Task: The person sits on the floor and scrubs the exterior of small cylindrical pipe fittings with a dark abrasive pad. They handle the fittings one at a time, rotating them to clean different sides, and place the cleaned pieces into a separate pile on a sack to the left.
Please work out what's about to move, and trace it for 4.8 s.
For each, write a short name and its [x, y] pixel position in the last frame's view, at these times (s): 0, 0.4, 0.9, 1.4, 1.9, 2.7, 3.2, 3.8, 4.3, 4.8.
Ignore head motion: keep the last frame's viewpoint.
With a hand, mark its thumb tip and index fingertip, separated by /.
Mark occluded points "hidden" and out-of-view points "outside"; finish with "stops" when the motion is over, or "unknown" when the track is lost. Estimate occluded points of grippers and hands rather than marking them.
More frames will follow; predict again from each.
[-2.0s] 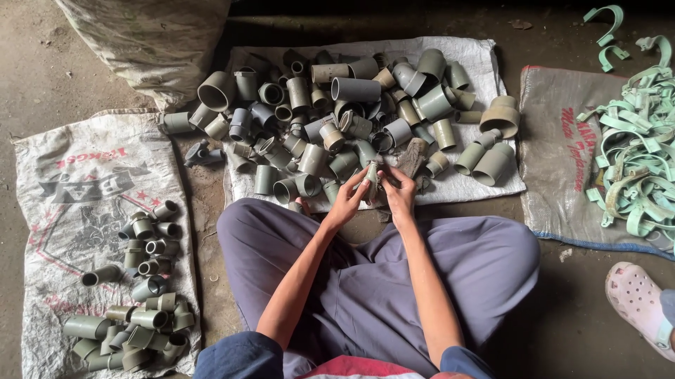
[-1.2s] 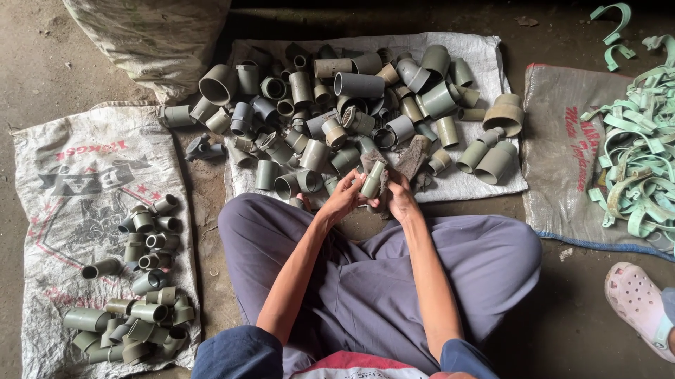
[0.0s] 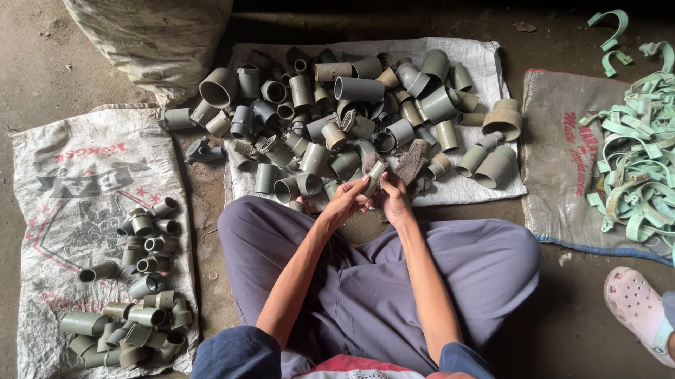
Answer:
left hand: [369, 177]/[374, 186] [367, 173]/[374, 187] [366, 168]/[376, 188] [360, 169]/[362, 164] [375, 177]/[369, 173] [377, 180]/[368, 179] [370, 173]/[369, 183] [381, 187]/[368, 169] [374, 174]/[378, 185] [361, 176]/[361, 174]
right hand: [378, 174]/[375, 174] [383, 182]/[385, 177] [373, 184]/[377, 180] [403, 164]/[401, 162] [386, 175]/[392, 157] [390, 179]/[388, 176] [389, 181]/[386, 176] [388, 178]/[387, 174] [381, 175]/[382, 169] [383, 180]/[383, 177]

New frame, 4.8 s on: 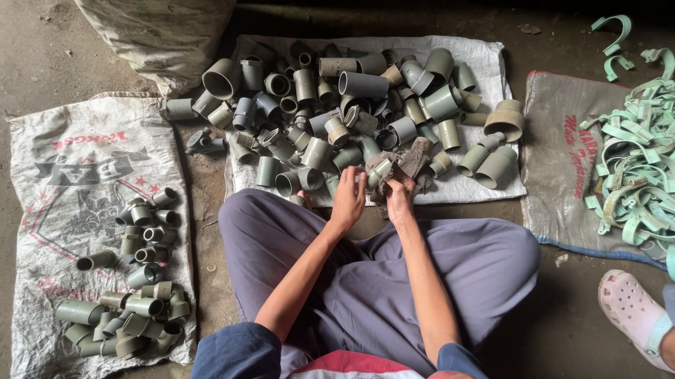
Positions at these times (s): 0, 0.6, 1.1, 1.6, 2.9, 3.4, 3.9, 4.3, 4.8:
left hand: [362, 174]/[362, 172] [377, 179]/[380, 176] [376, 180]/[384, 177] [357, 169]/[366, 169] [370, 171]/[380, 176] [376, 175]/[378, 179] [376, 175]/[377, 185] [371, 173]/[379, 178] [374, 174]/[379, 189]
right hand: [384, 178]/[384, 176] [388, 172]/[384, 169] [395, 166]/[390, 168] [398, 169]/[397, 169] [393, 175]/[392, 168] [388, 169]/[386, 167] [386, 166]/[386, 167] [392, 167]/[393, 164] [388, 164]/[390, 161]

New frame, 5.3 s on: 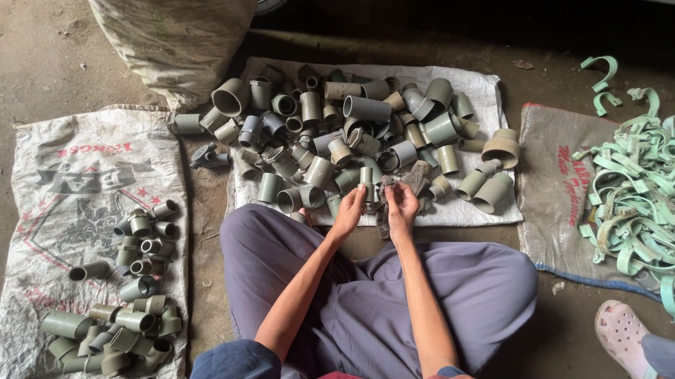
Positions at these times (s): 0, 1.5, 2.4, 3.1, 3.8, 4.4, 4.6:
left hand: [362, 186]/[369, 199] [355, 185]/[364, 180] [351, 192]/[363, 197] [350, 189]/[361, 186] [367, 193]/[375, 187] [361, 192]/[365, 182] [368, 195]/[373, 186]
right hand: [385, 185]/[388, 182] [370, 194]/[373, 190] [369, 205]/[370, 202] [370, 196]/[370, 193] [382, 197]/[383, 193] [373, 195]/[376, 193] [383, 195]/[386, 191]

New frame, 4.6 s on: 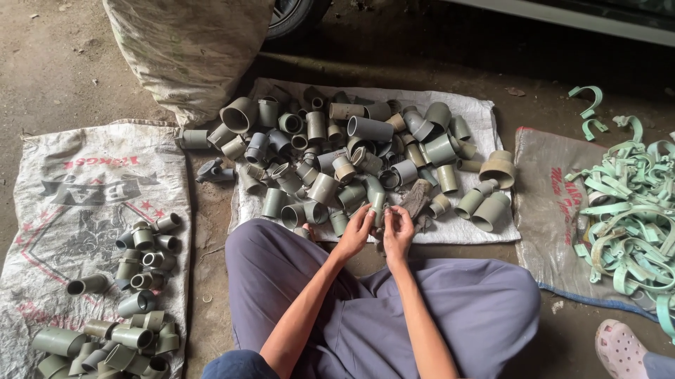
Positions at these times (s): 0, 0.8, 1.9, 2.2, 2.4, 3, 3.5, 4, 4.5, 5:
left hand: [373, 210]/[377, 201] [378, 213]/[374, 202] [370, 209]/[375, 200] [381, 217]/[373, 204] [380, 217]/[375, 199] [380, 216]/[375, 208] [373, 210]/[376, 206] [381, 219]/[371, 211] [382, 218]/[375, 220] [376, 212]/[377, 216]

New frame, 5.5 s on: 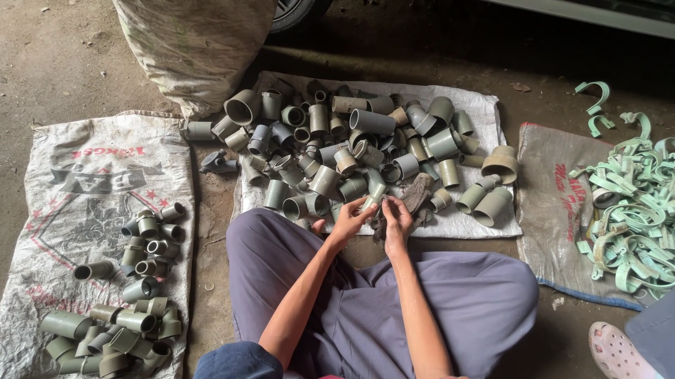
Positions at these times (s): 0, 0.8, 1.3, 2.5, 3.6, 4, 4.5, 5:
left hand: [378, 206]/[372, 197] [377, 208]/[377, 215] [380, 213]/[371, 206] [371, 204]/[375, 197] [363, 197]/[371, 192] [377, 201]/[381, 207] [372, 200]/[376, 203] [383, 207]/[368, 204]

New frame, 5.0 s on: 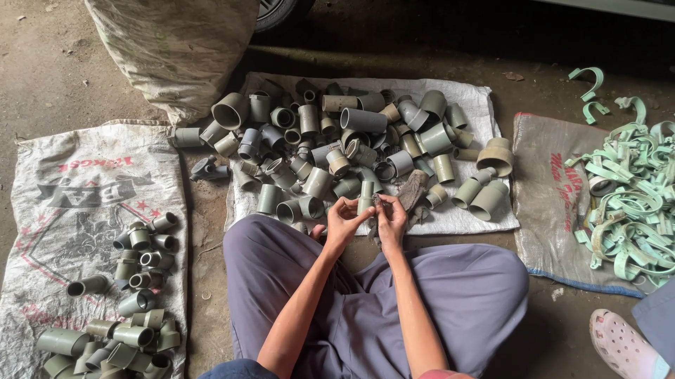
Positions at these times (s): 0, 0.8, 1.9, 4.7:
small grey-green pipe fitting: [366, 197] [366, 194] [353, 211] hidden
dark brown abrasive pad: [407, 196] [409, 194] [398, 209] hidden
left hand: [377, 209]/[362, 206] [362, 201]/[356, 195] [361, 219]/[354, 210] [378, 51]/[386, 83]
right hand: [379, 202]/[379, 195] [373, 202]/[375, 197] [381, 215]/[385, 211] unknown

